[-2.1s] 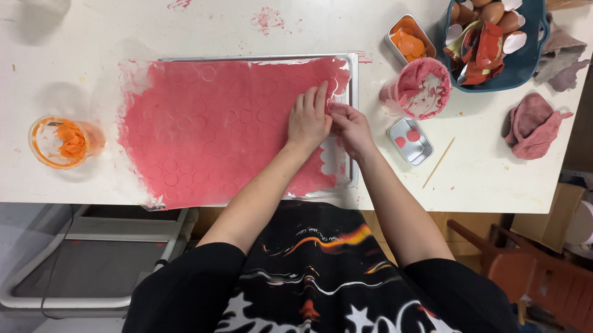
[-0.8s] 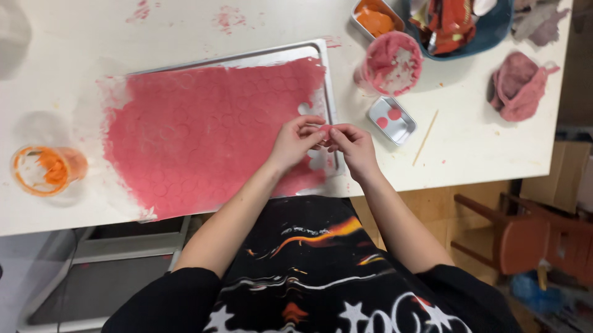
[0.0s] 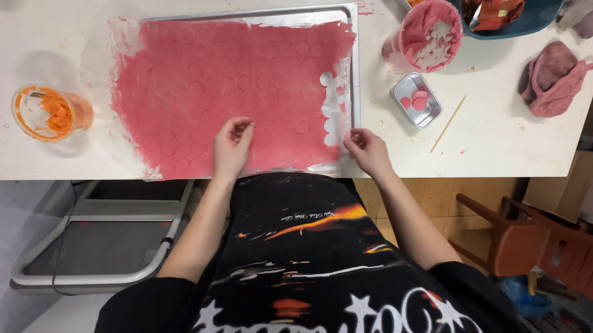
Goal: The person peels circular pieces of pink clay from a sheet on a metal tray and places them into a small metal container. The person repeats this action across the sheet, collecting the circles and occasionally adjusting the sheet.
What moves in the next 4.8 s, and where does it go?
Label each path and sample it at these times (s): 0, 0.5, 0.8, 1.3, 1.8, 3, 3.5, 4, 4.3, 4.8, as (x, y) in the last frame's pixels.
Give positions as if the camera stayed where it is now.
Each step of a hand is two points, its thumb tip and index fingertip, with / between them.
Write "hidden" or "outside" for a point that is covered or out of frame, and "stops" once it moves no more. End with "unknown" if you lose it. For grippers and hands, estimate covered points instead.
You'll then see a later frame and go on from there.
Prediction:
pink clay sheet on plastic film: (232, 97) (220, 99) (219, 102) (222, 97) (227, 97) (227, 97) (227, 97) (223, 97) (224, 99) (218, 100)
pink clay circle: hidden hidden hidden (295, 131) (314, 123) (414, 108) (417, 99) (417, 99) hidden hidden
left hand: (251, 127)/(250, 121) (302, 146)/(302, 137) (322, 161)/(300, 126) (295, 143)/(292, 141) (307, 127)/(317, 130) (417, 47)/(427, 17) (265, 122)/(260, 109) (270, 138)/(267, 125) (298, 148)/(288, 125) (309, 141)/(288, 109)
right hand: (347, 141)/(351, 134) (336, 142)/(331, 145) (326, 141)/(320, 139) (326, 140)/(319, 139) (346, 133)/(346, 124) (429, 115)/(431, 111) (362, 140)/(365, 132) (329, 134)/(332, 138) (330, 130)/(329, 129) (320, 132)/(322, 135)

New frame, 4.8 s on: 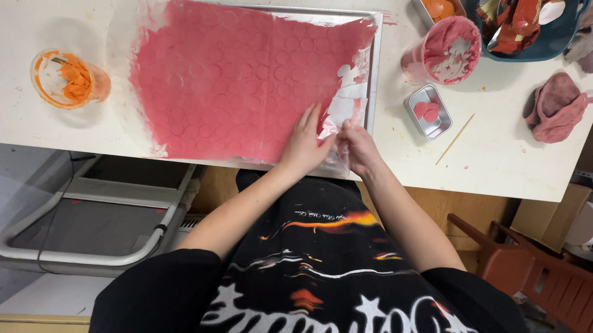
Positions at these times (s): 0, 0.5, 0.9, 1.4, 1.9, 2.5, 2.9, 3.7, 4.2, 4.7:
pink clay sheet on plastic film: (248, 83) (254, 82) (261, 90) (261, 83) stops
pink clay circle: hidden (311, 117) (316, 115) (354, 132) (434, 116) (434, 116) (434, 116) (434, 116) (434, 116) hidden
pink clay scrap: hidden hidden (296, 81) (296, 81) (296, 81) (296, 81) (296, 81) (296, 81) (296, 81) (437, 92)
left hand: (334, 135)/(316, 101) (310, 118)/(311, 110) (307, 105)/(317, 105) (349, 119)/(357, 119) (288, 78)/(287, 70) (294, 82)/(293, 80) (293, 81)/(291, 79) (270, 91)/(268, 87) (272, 92)/(273, 88) (405, 64)/(410, 61)
right hand: (341, 129)/(343, 132) (343, 133)/(352, 134) (358, 135)/(361, 128) (365, 132)/(362, 128) (444, 123)/(456, 116) (323, 132)/(323, 120) (341, 136)/(343, 124) (305, 91)/(309, 72) (305, 89)/(309, 86) (435, 92)/(437, 93)

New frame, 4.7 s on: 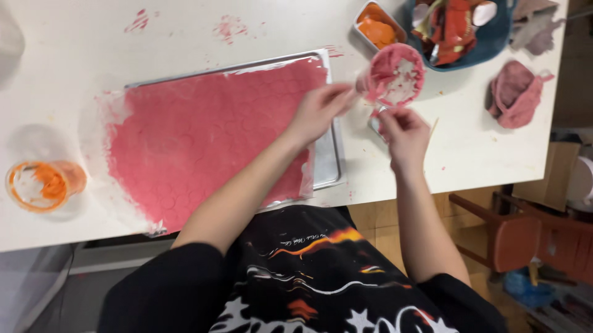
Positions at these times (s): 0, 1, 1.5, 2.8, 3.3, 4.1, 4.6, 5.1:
left hand: (347, 96)/(353, 91) (286, 175)/(285, 163) (287, 175)/(286, 172) (284, 176)/(282, 174) (359, 101)/(359, 95) (271, 155)/(268, 149) (270, 172)/(268, 164) (269, 172)/(266, 165)
right hand: (383, 112)/(385, 111) (321, 177)/(322, 164) (315, 180)/(315, 168) (342, 157)/(343, 154) (349, 152)/(348, 150) (318, 155)/(321, 133) (298, 148)/(300, 134) (298, 147)/(302, 127)

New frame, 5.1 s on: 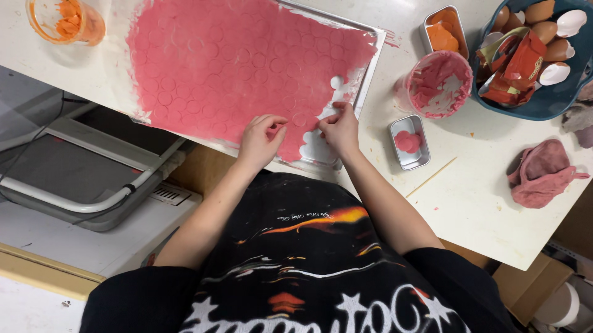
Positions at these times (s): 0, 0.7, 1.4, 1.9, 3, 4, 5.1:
pink clay sheet on plastic film: (243, 72) (243, 72) (246, 79) (244, 67) (245, 71) (253, 69) (259, 73)
pink clay circle: hidden hidden hidden hidden (308, 126) (419, 143) hidden
left hand: (283, 129)/(284, 122) (283, 135)/(283, 126) (268, 151)/(267, 143) (280, 151)/(281, 138) (307, 127)/(313, 124) (286, 122)/(289, 115) (304, 138)/(303, 129)
right hand: (321, 123)/(334, 106) (336, 147)/(342, 141) (323, 151)/(327, 145) (315, 149)/(308, 144) (322, 164)/(320, 160) (313, 159)/(315, 150) (329, 158)/(326, 154)

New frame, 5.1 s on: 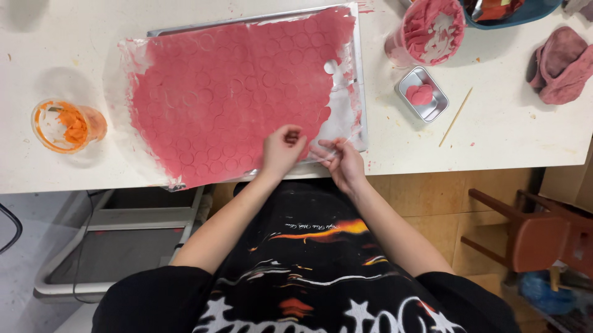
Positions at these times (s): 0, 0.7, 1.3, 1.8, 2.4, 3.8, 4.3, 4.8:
pink clay sheet on plastic film: (239, 99) (239, 103) (253, 99) (245, 99) (238, 104) (243, 103) (238, 100) (244, 101)
pink clay circle: (296, 137) (417, 97) (429, 92) hidden hidden hidden hidden hidden
pink clay scrap: hidden hidden hidden hidden (311, 127) (345, 91) (395, 32) hidden
left hand: (305, 137)/(301, 129) (417, 97)/(420, 92) (305, 118)/(304, 110) (318, 143)/(314, 124) (318, 137)/(307, 111) (337, 90)/(345, 90) (384, 39)/(392, 26) (281, 90)/(284, 84)
right hand: (338, 144)/(333, 142) (339, 152)/(330, 145) (334, 146)/(337, 136) (336, 135)/(334, 129) (329, 132)/(330, 126) (333, 143)/(332, 138) (328, 146)/(324, 140) (322, 151)/(315, 144)

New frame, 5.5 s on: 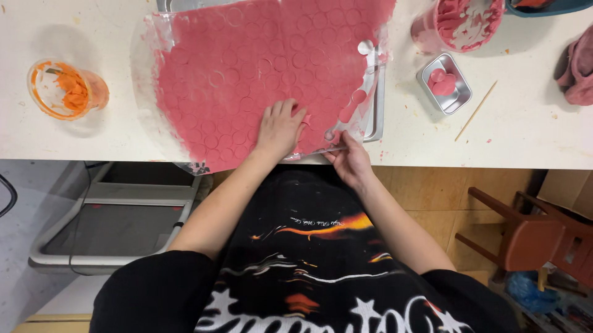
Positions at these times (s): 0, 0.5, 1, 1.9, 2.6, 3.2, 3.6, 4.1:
pink clay piece: hidden hidden (336, 133) (387, 66) hidden hidden hidden hidden
left hand: (303, 126)/(305, 108) (311, 130)/(308, 124) (335, 129)/(335, 125) (382, 72)/(382, 66) (357, 49)/(360, 45) (345, 125)/(345, 100) (343, 122)/(342, 97) (343, 120)/(342, 94)
right hand: (347, 132)/(336, 132) (348, 133)/(337, 130) (351, 134)/(342, 131) (348, 135)/(339, 134) (359, 130)/(360, 115) (363, 121)/(360, 115) stops

